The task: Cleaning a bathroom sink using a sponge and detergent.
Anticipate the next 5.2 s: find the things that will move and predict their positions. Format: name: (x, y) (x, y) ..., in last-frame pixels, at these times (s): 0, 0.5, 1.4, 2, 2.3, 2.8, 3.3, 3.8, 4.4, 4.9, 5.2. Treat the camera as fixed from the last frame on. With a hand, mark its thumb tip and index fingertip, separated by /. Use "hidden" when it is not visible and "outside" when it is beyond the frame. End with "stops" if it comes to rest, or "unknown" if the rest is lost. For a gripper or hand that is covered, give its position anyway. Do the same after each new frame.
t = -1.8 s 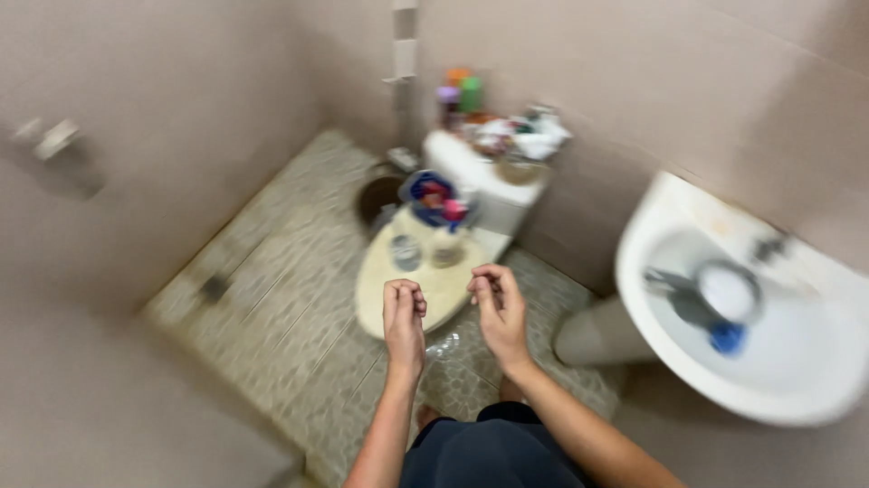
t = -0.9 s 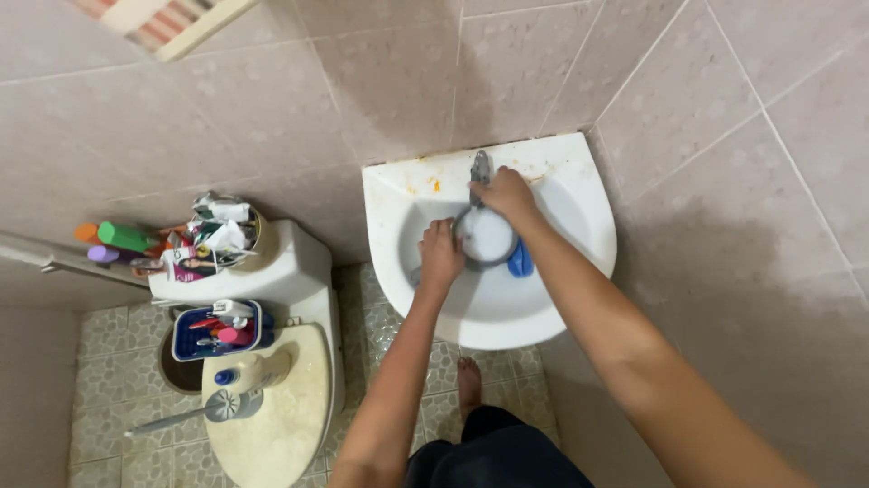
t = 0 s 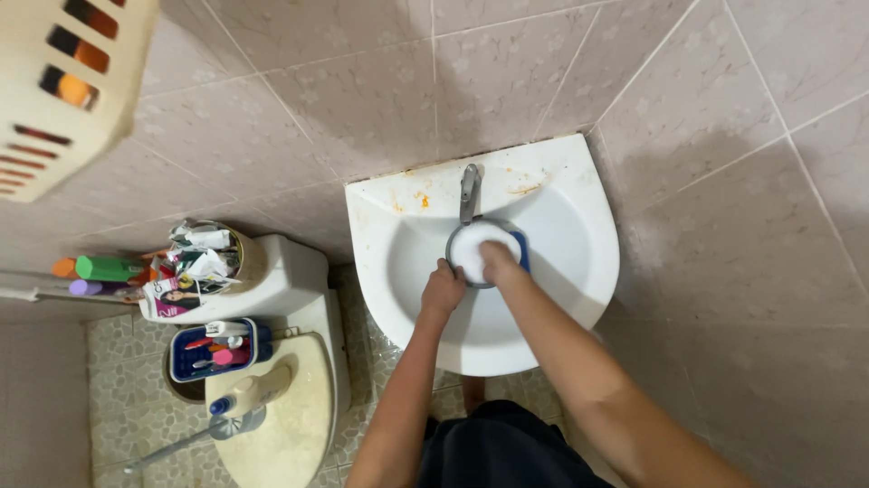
gray plastic water dipper: (481, 252) (489, 257) (430, 276) (374, 273) (350, 278) (287, 275) (370, 289) (491, 303) (549, 311) (539, 318) (522, 330)
left hand: (459, 266)/(446, 269) (475, 271)/(473, 289) (432, 287)/(430, 304) (386, 271)/(388, 293) (369, 270)/(366, 293) (302, 268)/(312, 292) (368, 275)/(371, 297) (464, 283)/(466, 311) (506, 291)/(501, 315) (498, 293)/(494, 322) (488, 300)/(482, 329)
right hand: (479, 247)/(475, 246) (519, 220)/(516, 228) (454, 248)/(451, 245) (433, 222)/(422, 217) (396, 239)/(395, 233) (411, 223)/(400, 221) (399, 242)/(395, 241) (574, 159)/(565, 147) (522, 262)/(520, 256) (617, 228)/(611, 223) (522, 290)/(514, 278)

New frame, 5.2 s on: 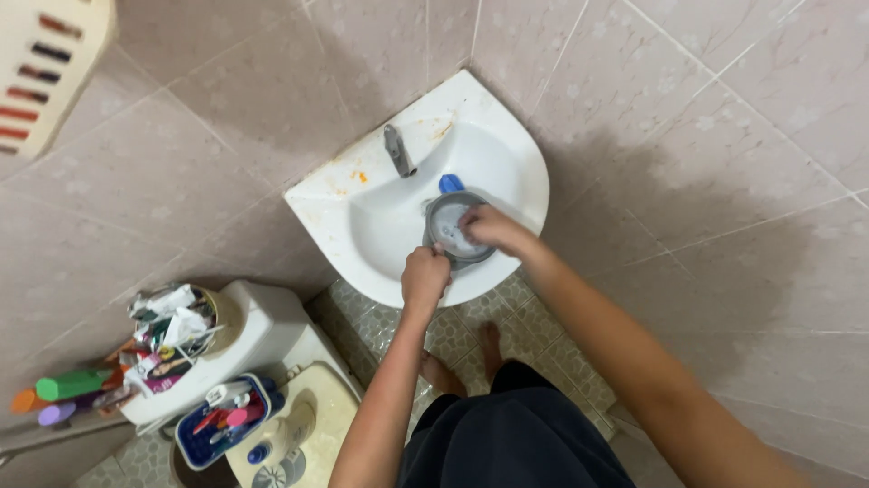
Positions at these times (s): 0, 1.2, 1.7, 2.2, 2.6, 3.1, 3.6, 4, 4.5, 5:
gray plastic water dipper: (459, 228) (373, 329) (392, 377) (363, 376) (365, 383) (374, 364) (380, 360) (379, 348) (395, 265) (408, 239)
blue scrub brush: (451, 186) (451, 186) (451, 186) (451, 186) (451, 186) (451, 186) (451, 186) (451, 186) (451, 186) (447, 214)
left hand: (438, 243)/(445, 271) (361, 350)/(376, 379) (381, 393)/(390, 422) (349, 394)/(353, 423) (353, 395)/(355, 421) (354, 378)/(357, 406) (360, 374)/(362, 402) (352, 361)/(358, 390) (368, 281)/(377, 309) (387, 261)/(395, 281)
right hand: (468, 232)/(458, 226) (412, 286)/(403, 285) (385, 328)/(386, 324) (374, 331)/(364, 333) (375, 324)/(369, 329) (452, 250)/(442, 250) (386, 313)/(392, 316) (414, 220)/(412, 218) (449, 240)/(461, 211) (450, 239)/(455, 196)

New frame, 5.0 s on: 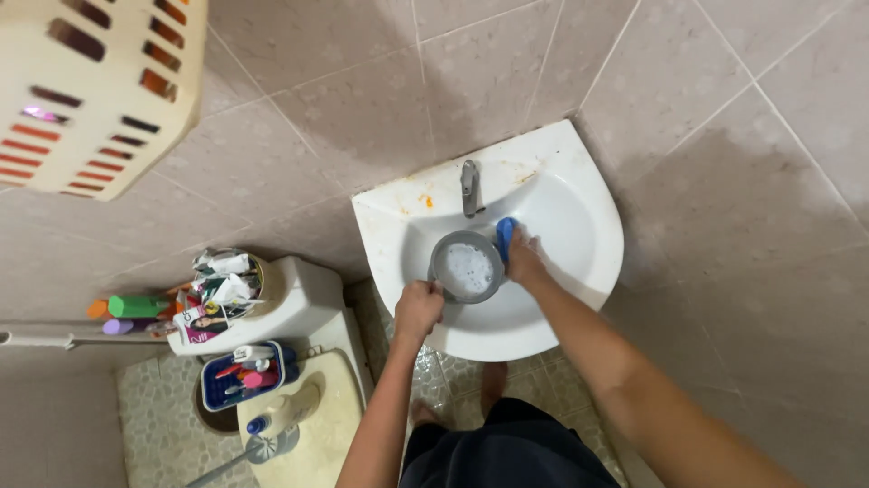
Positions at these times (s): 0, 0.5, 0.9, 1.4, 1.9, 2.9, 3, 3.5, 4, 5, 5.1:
gray plastic water dipper: (466, 267) (473, 260) (474, 264) (474, 251) (476, 248) (481, 238) stops
blue scrub brush: (506, 239) (479, 264) (475, 267) (533, 158) (522, 150) (524, 147) (498, 167) (575, 171) (511, 163) (566, 126) (542, 144)
left hand: (439, 282)/(441, 303) (451, 273)/(446, 286) (453, 274)/(446, 290) (450, 266)/(448, 290) (450, 273)/(449, 287) (475, 208)/(457, 186) stops
right hand: (502, 264)/(520, 224) (492, 275)/(489, 262) (479, 258)/(478, 264) (519, 177)/(543, 148) (518, 172)/(539, 138) (521, 167)/(549, 136) (503, 187)/(521, 149) (565, 192)/(594, 154) (515, 184)/(522, 143) (552, 148)/(580, 118) (534, 161)/(561, 130)

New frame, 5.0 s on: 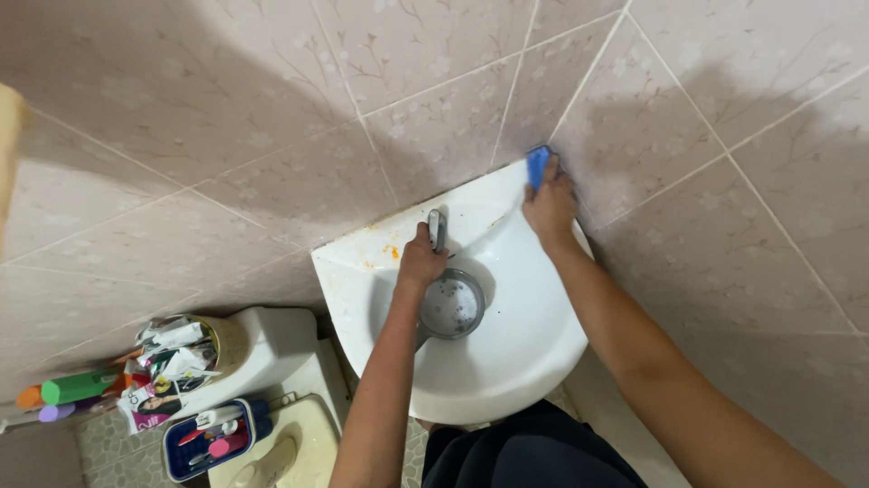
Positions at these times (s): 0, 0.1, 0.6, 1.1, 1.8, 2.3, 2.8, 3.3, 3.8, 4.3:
blue scrub brush: (538, 167) (514, 185) (492, 206) (467, 231) (551, 211) (542, 186) (540, 179) (528, 172) (512, 191) (504, 243)
left hand: (446, 251)/(429, 229) (444, 250)/(427, 230) (445, 250)/(427, 232) (444, 250)/(426, 232) (446, 251)/(428, 233) (449, 252)/(431, 233) (447, 248)/(429, 232) (446, 247)/(428, 228) (463, 241)/(437, 238) (448, 250)/(431, 248)
right hand: (525, 188)/(552, 157) (508, 202)/(533, 169) (485, 227)/(510, 193) (473, 245)/(495, 209) (541, 230)/(571, 197) (530, 204)/(564, 174) (526, 196)/(560, 167) (514, 190)/(549, 160) (507, 210)/(530, 173) (500, 263)/(519, 220)

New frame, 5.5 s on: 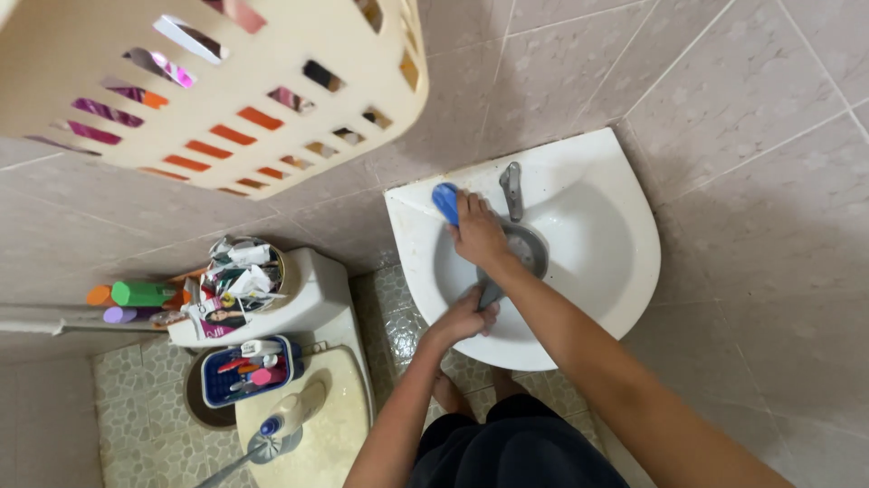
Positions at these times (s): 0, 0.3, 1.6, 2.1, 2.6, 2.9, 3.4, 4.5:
blue scrub brush: (448, 203) (462, 181) (484, 170) (477, 173) (467, 186) (466, 190) (439, 184) (394, 199)
left hand: (496, 307)/(490, 298) (492, 304)/(491, 293) (498, 300)/(492, 288) (498, 300)/(491, 290) (492, 304)/(484, 283) (490, 312)/(493, 309) (496, 307)/(485, 275) (495, 306)/(485, 288)
right hand: (451, 225)/(462, 192) (452, 196)/(486, 173) (467, 192)/(501, 166) (463, 192)/(499, 167) (451, 206)/(489, 180) (455, 207)/(490, 182) (438, 198)/(459, 162) (401, 217)/(390, 179)

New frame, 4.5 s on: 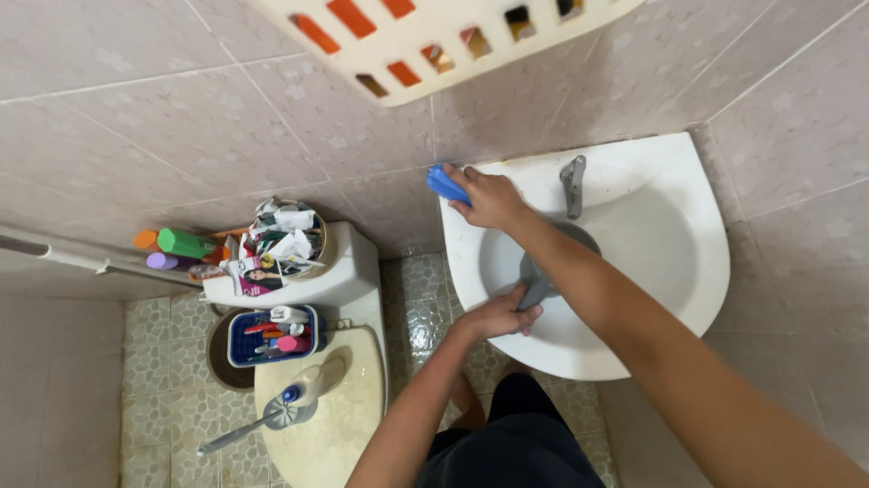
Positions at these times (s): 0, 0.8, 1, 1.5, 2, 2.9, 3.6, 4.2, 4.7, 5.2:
blue scrub brush: (447, 186) (469, 187) (455, 246) (457, 253) (453, 253) (513, 201) (502, 195) (493, 174) (491, 172) (518, 166)
left hand: (541, 309)/(528, 288) (540, 309)/(526, 292) (538, 308)/(526, 297) (533, 317)/(529, 316) (540, 308)/(531, 293) (541, 311)/(530, 287) (540, 307)/(521, 279) (539, 309)/(528, 286) (535, 310)/(529, 277) (539, 307)/(527, 284)
right hand: (451, 205)/(445, 165) (475, 211)/(475, 170) (460, 268)/(455, 224) (459, 272)/(459, 228) (464, 274)/(446, 238) (498, 223)/(530, 188) (498, 205)/(535, 178) (488, 194)/(507, 157) (479, 194)/(506, 156) (499, 187)/(532, 156)

